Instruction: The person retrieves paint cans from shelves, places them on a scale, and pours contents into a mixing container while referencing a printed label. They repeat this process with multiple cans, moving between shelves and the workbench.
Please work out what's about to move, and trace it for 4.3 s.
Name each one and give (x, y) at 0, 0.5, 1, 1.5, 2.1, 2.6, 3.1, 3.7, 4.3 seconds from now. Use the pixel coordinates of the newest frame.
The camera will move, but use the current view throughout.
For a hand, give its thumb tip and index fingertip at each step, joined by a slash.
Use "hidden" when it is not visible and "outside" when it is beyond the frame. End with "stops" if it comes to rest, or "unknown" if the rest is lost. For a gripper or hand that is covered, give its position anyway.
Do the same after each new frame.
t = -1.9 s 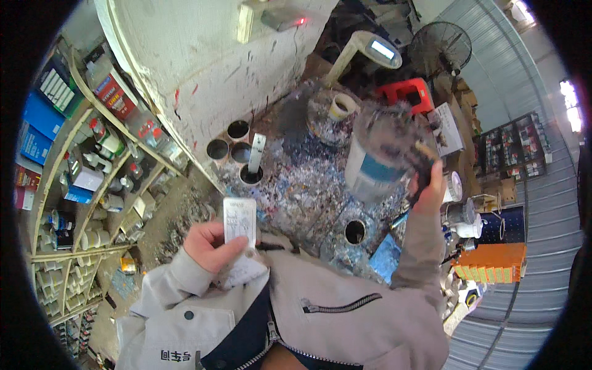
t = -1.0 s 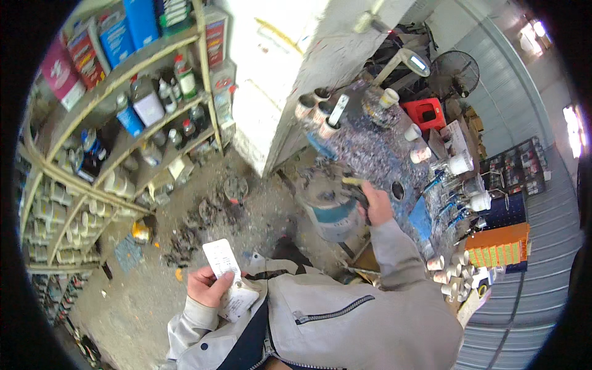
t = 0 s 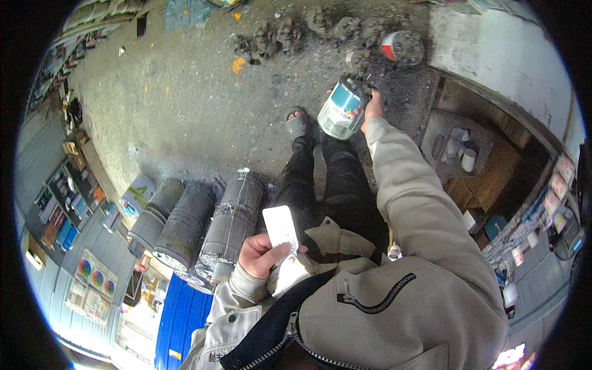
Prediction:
white formula card deck: (284, 244) (275, 233) (277, 222) (281, 234) outside outside outside (94, 279) (63, 239)
large teal and white paint can: (344, 108) (321, 72) (332, 67) stops
left hand: (286, 248)/(296, 246) (278, 237)/(286, 234) (281, 230)/(287, 227) (281, 241)/(290, 233) outside outside outside (96, 290)/(94, 273) (62, 242)/(60, 232)
right hand: (375, 89)/(361, 102) (342, 69)/(333, 73) (335, 93)/(334, 95) (319, 174)/(311, 179) outside/(332, 369) outside outside/(302, 359) (88, 186)/(114, 190) (184, 31)/(207, 31)

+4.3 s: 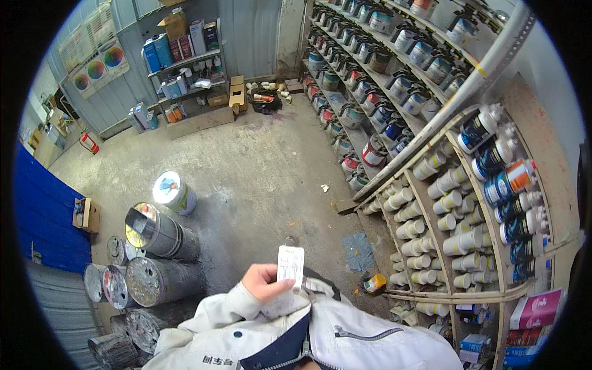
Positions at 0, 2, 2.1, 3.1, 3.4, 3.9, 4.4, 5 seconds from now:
white formula card deck: (290, 276) (275, 29) (276, 29) (275, 73) (265, 102) (296, 207) (318, 328) outside
small paint can with pouring lid: hidden (330, 42) (327, 45) (244, 127) (227, 161) (238, 260) (244, 334) outside
left hand: (293, 281)/(300, 275) (274, 29)/(278, 31) (275, 29)/(279, 31) (271, 69)/(269, 76) (262, 96)/(259, 105) (293, 196)/(288, 206) (320, 321)/(310, 323) outside
right hand: (373, 307)/(371, 316) (338, 46)/(334, 51) (336, 50)/(331, 55) (234, 149)/(239, 150) (225, 178)/(231, 177) (221, 279)/(226, 272) (243, 293)/(245, 288) outside

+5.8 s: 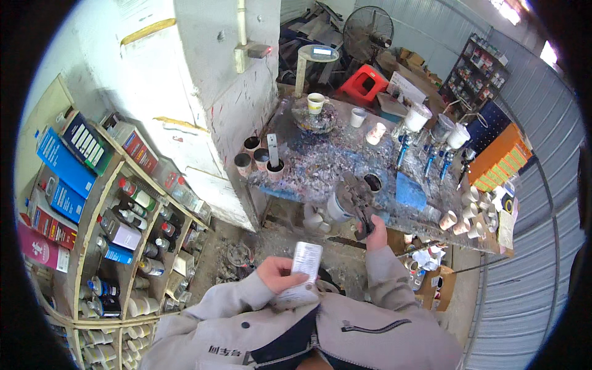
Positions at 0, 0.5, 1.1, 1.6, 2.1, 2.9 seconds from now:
white formula card deck: (303, 271) (290, 209) (299, 199) (285, 222) (292, 214) (316, 191)
small paint can with pouring lid: (350, 199) (333, 160) (334, 156) (334, 156) (334, 156) (329, 162)
left hand: (305, 279)/(310, 273) (295, 213)/(299, 208) (305, 201)/(306, 197) (293, 224)/(294, 219) (299, 214)/(299, 211) (320, 196)/(321, 193)
right hand: (373, 215)/(362, 220) (350, 172)/(343, 180) (354, 127)/(353, 137) (334, 53)/(335, 56) (334, 74)/(332, 75) (363, 165)/(350, 179)

